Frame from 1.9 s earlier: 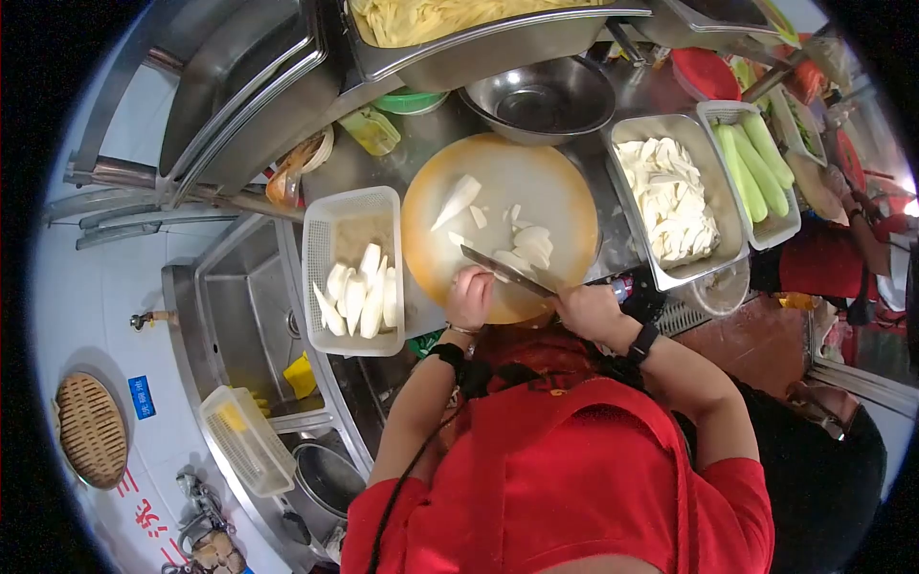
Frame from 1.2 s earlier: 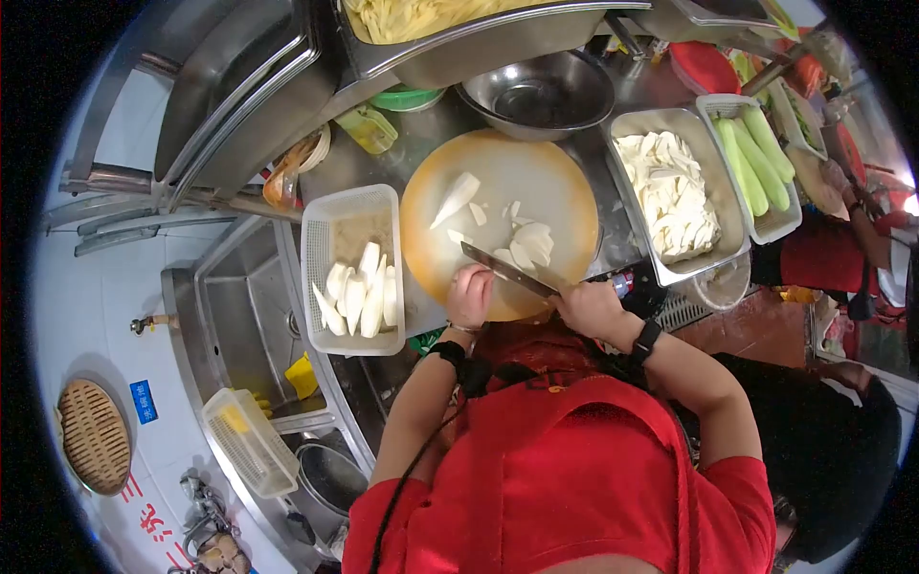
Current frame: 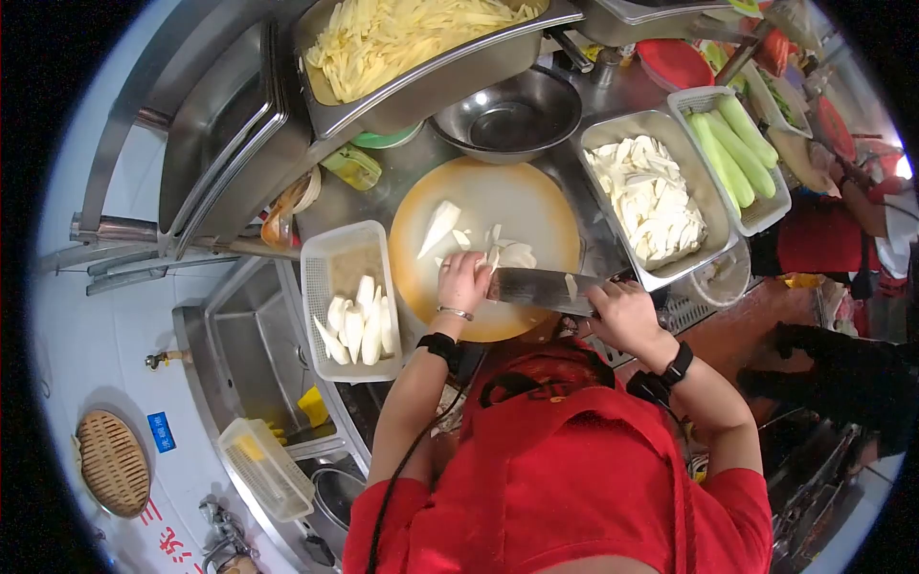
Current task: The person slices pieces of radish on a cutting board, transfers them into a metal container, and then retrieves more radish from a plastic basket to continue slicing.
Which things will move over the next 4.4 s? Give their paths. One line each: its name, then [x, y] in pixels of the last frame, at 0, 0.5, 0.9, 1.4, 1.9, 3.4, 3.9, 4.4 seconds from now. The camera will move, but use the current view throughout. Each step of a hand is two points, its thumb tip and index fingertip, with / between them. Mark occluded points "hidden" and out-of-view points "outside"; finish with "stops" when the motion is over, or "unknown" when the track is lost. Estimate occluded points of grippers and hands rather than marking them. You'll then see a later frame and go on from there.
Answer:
cleaver with dark handle: [551, 290] [559, 262] [547, 270] [646, 217] [706, 235] [557, 242] stops
pile of white radish slices: [507, 257] [499, 273] [514, 256] [621, 186] [647, 194] stops
handful of long white radish pieces: [363, 306] [363, 306] [363, 306] [363, 306] [363, 306] [363, 300] [357, 273] [459, 181]
left hand: [488, 268]/[482, 259] [469, 267]/[458, 258] [532, 263]/[503, 240] [640, 192]/[630, 166] [705, 205]/[710, 181] [370, 314]/[346, 290] [365, 273]/[359, 250] [468, 195]/[462, 166]
right hand: [594, 321]/[596, 299] [605, 310]/[607, 298] [568, 301]/[563, 305] [647, 279]/[643, 274] [707, 295]/[717, 268] [591, 296]/[597, 280] [589, 297]/[597, 284] [585, 301]/[593, 287]

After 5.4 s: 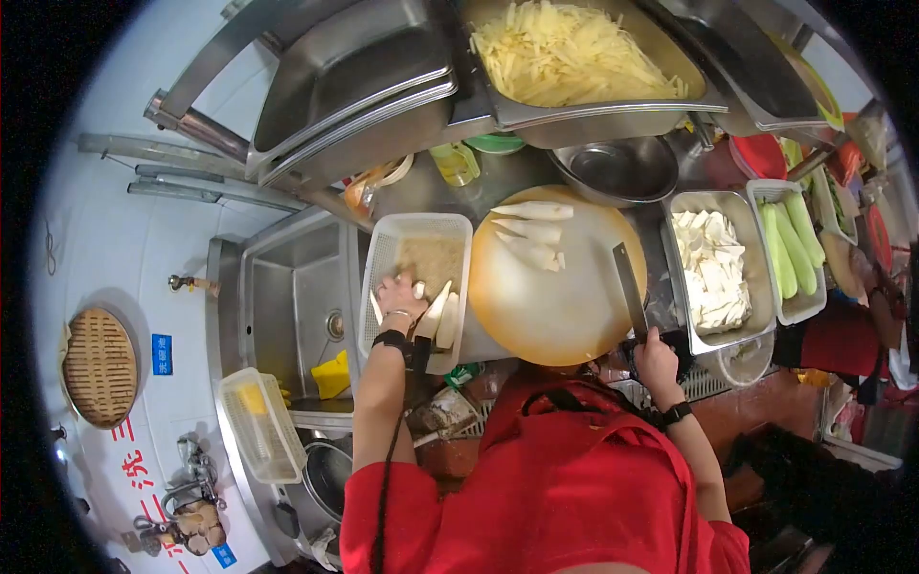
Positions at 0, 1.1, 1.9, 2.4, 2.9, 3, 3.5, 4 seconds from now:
cleaver with dark handle: [630, 288] [633, 289] [633, 291] [633, 288] [631, 292] [631, 290] [631, 291] [625, 334]
handful of thick white radish pieces: [414, 294] [593, 238] [590, 253] stops
handful of tapered white radish pieces: [438, 317] [438, 317] [443, 305] [449, 294] [452, 294] [446, 289] [588, 224] [589, 219]
left hand: [424, 299]/[406, 273] [594, 249]/[600, 222] [452, 323]/[432, 292] [452, 302]/[442, 287] [460, 295]/[439, 269] [450, 291]/[427, 264] [574, 238]/[599, 223] [576, 238]/[589, 203]
right hand: [640, 346]/[651, 335] [638, 346]/[650, 337] [641, 347]/[653, 334] [640, 346]/[651, 337] [639, 347]/[650, 339] [639, 346]/[650, 339] [637, 347]/[649, 338] [659, 383]/[662, 358]

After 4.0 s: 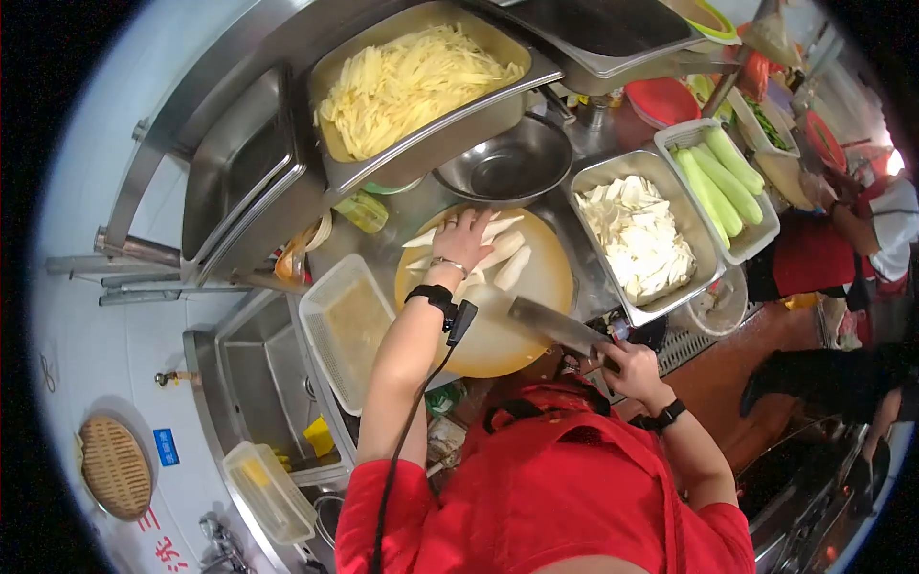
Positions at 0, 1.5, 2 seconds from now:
cleaver with dark handle: [557, 327] [483, 313] hidden
white basket of peeled green gourds: [718, 188] [718, 188] [738, 191]
left hand: [486, 249]/[488, 212] [446, 370]/[443, 372] [672, 231]/[668, 230]
right hand: [606, 366]/[600, 340] [747, 255]/[749, 266] [755, 256]/[753, 255]

